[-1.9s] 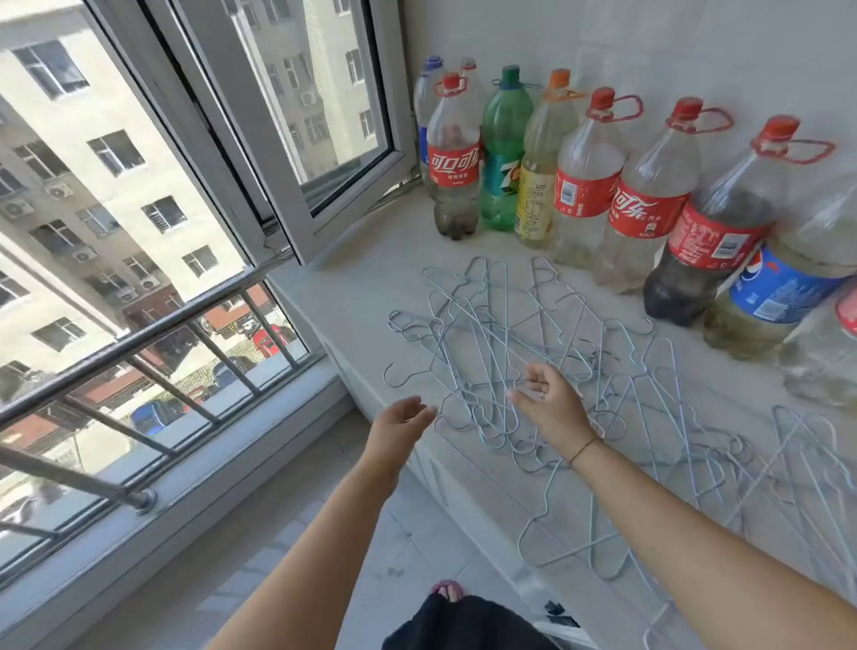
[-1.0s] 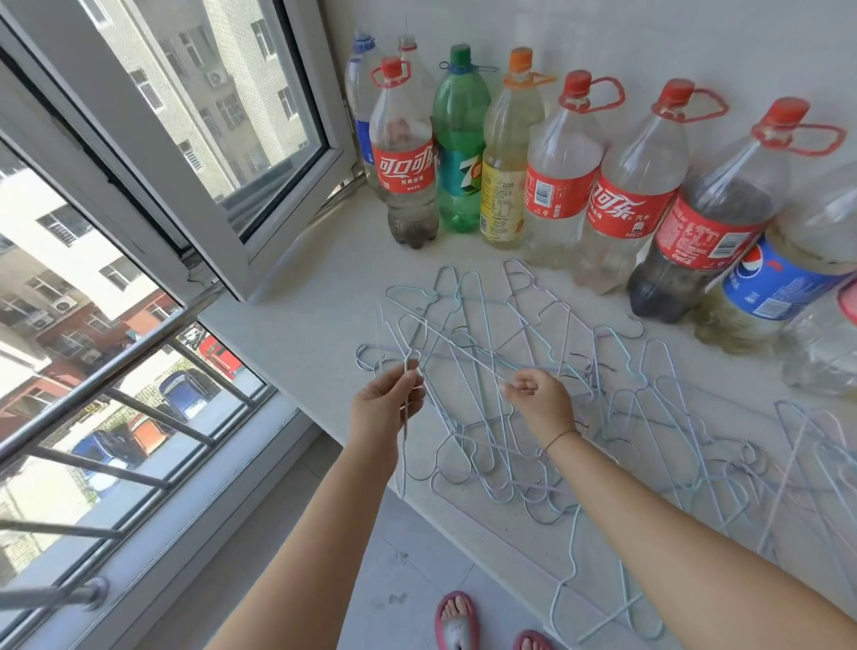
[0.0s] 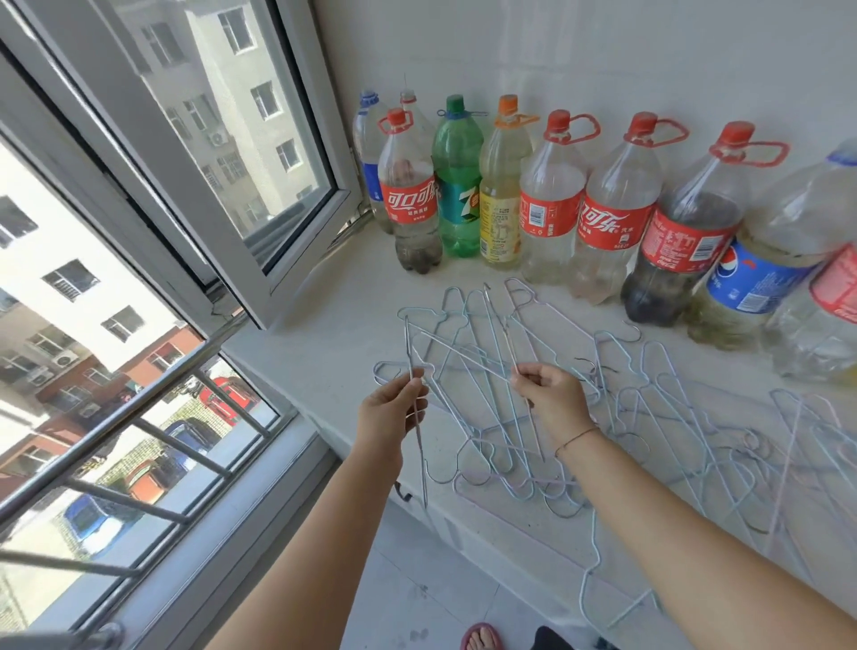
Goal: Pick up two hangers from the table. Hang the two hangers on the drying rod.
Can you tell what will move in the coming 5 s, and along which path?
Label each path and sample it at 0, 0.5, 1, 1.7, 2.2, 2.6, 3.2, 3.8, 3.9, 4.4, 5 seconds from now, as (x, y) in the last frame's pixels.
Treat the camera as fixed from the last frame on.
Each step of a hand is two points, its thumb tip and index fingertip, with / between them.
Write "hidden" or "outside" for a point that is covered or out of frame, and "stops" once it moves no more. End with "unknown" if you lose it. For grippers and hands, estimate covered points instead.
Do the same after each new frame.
pale wire hanger: (415, 409) (319, 583) hidden hidden hidden hidden hidden hidden hidden hidden hidden
pale pink wire hanger: (520, 375) (443, 477) outside hidden hidden hidden hidden hidden hidden hidden hidden
left hand: (419, 384)/(426, 373) (305, 536)/(310, 514) unknown
right hand: (511, 376)/(511, 368) (433, 475)/(428, 458) outside unknown

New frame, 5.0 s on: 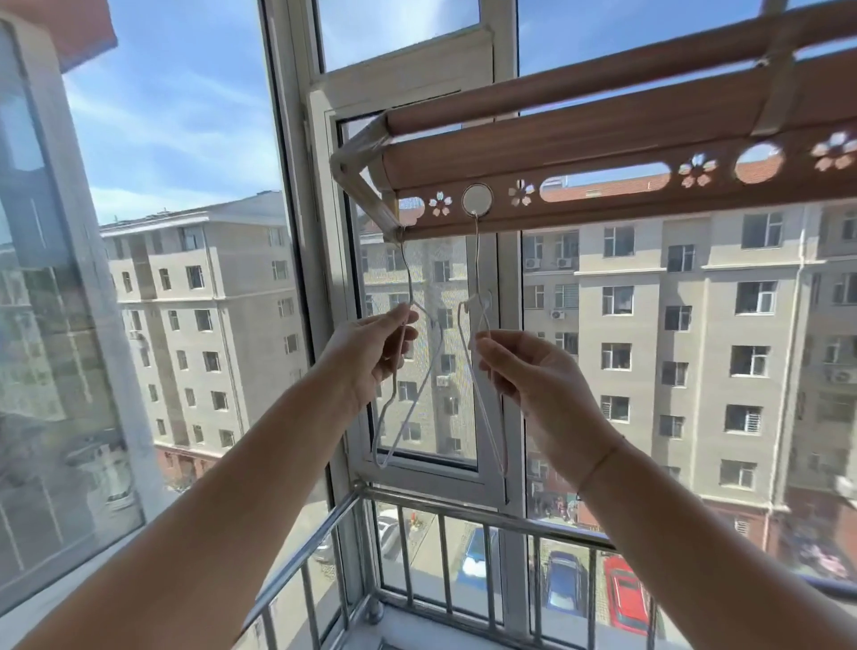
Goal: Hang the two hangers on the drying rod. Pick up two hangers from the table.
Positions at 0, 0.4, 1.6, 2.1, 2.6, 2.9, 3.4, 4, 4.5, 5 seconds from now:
pale pink wire hanger: (482, 375) (508, 362) hidden hidden hidden hidden hidden hidden hidden hidden
left hand: (408, 308)/(419, 321) (374, 423)/(381, 432) unknown
right hand: (480, 345)/(473, 339) (543, 422)/(538, 421) unknown

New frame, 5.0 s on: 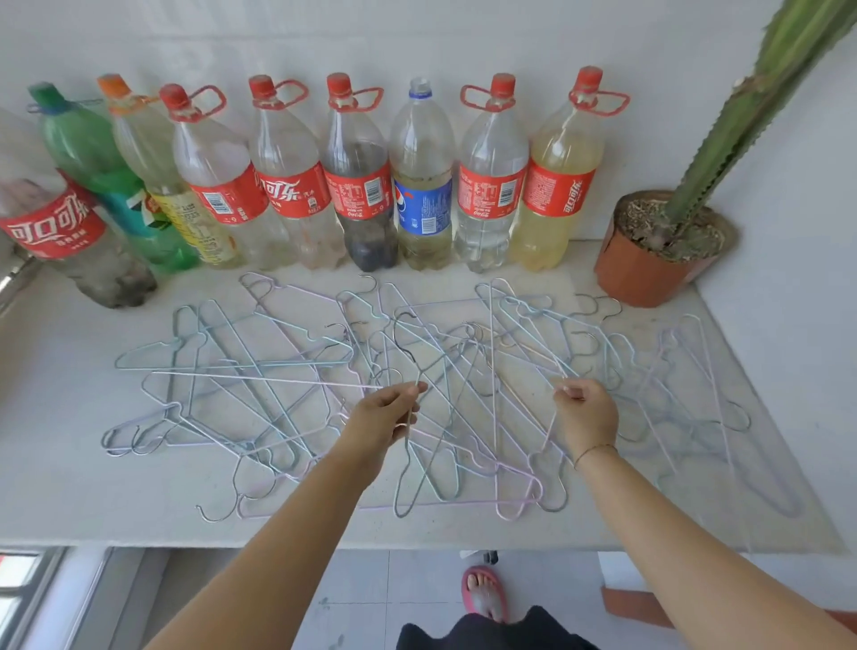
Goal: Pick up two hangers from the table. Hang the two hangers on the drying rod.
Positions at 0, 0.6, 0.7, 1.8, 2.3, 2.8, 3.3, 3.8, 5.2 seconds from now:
light blue wire hanger: (426, 445) (512, 394) (521, 388) (487, 429) (374, 509) outside hidden hidden hidden
pale pink wire hanger: (703, 415) (684, 403) (683, 403) (709, 432) (556, 461) outside hidden hidden hidden
left hand: (416, 390)/(427, 389) (503, 352)/(515, 341) (514, 351)/(524, 341) (497, 387)/(512, 378) (375, 445)/(385, 434) outside unknown
right hand: (558, 391)/(561, 385) (643, 413)/(645, 408) (644, 414)/(644, 410) (725, 403)/(715, 389) (556, 404)/(543, 408) outside unknown

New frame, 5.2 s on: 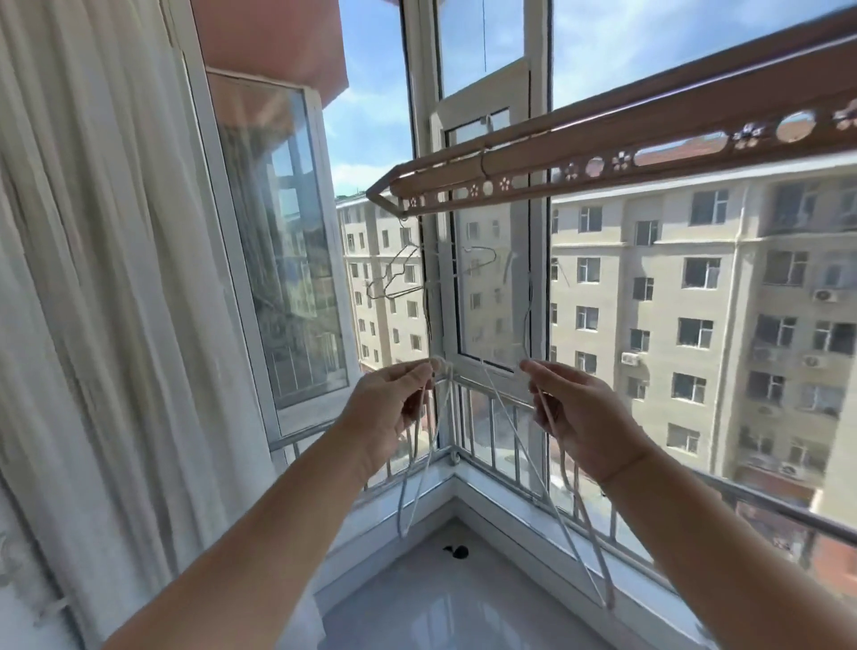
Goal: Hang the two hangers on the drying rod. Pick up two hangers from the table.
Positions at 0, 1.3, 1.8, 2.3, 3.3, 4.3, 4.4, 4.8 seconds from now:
light blue wire hanger: (426, 436) (437, 272) (446, 275) (454, 275) hidden hidden hidden hidden
pale pink wire hanger: (542, 462) (480, 289) (483, 292) (503, 296) hidden hidden hidden hidden
left hand: (429, 373)/(441, 368) (438, 238)/(446, 240) (449, 241)/(456, 244) (439, 282)/(444, 284) (722, 542)/(760, 541) unknown
right hand: (524, 367)/(517, 367) (478, 239)/(477, 241) (480, 244)/(479, 246) (500, 274)/(497, 278) outside unknown

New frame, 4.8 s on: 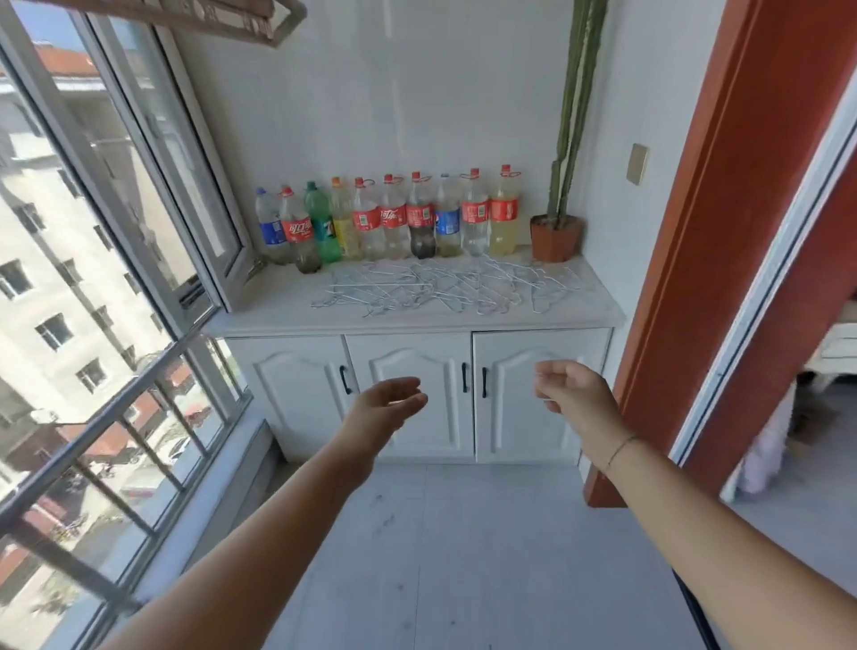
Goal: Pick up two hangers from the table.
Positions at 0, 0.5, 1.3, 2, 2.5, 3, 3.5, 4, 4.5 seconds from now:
light blue wire hanger: hidden hidden (513, 236) (514, 256) (517, 243) (529, 228) (487, 240) (461, 251) (458, 247)
pale pink wire hanger: hidden hidden (489, 281) (489, 281) (489, 281) (489, 281) (495, 282) (493, 272) (508, 256)
left hand: (426, 397)/(422, 383) (477, 284)/(474, 278) (492, 247)/(491, 245) (501, 256)/(500, 255) (519, 253)/(520, 254) (526, 235)/(527, 235) (486, 238)/(489, 235) (458, 251)/(461, 247) (455, 247)/(458, 243)
right hand: (536, 379)/(535, 371) (547, 279)/(544, 274) (543, 259)/(538, 254) (536, 269)/(540, 275) (533, 257)/(531, 257) (529, 240)/(526, 238) (514, 278)/(511, 279) (500, 262)/(499, 259) (506, 244)/(503, 242)

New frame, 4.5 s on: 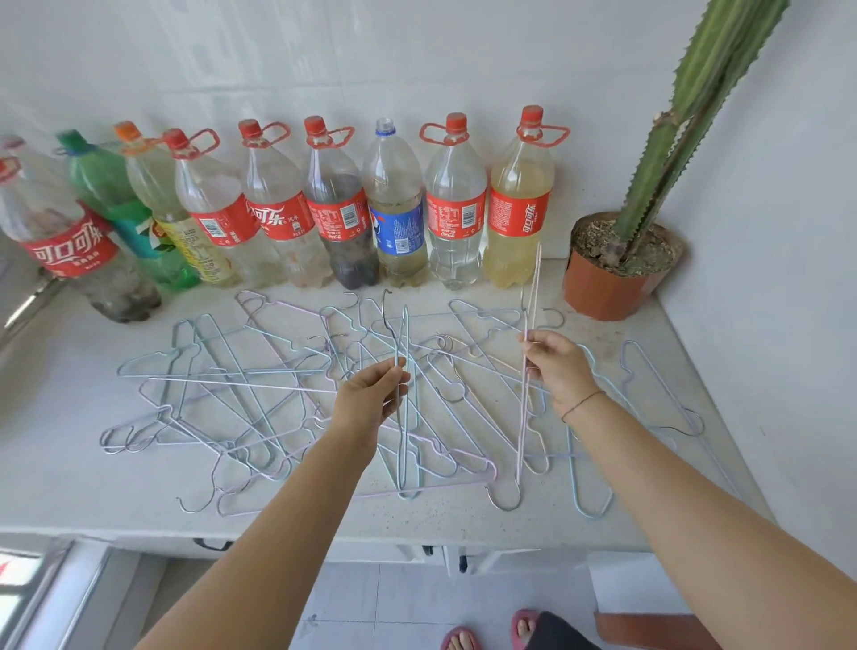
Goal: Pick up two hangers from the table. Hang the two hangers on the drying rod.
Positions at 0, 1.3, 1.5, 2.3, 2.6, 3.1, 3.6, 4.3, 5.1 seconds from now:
light blue wire hanger: (403, 402) outside hidden hidden hidden hidden hidden hidden hidden
pale pink wire hanger: (528, 369) outside outside hidden hidden hidden hidden hidden hidden
right hand: (525, 344)/(519, 338) outside unknown

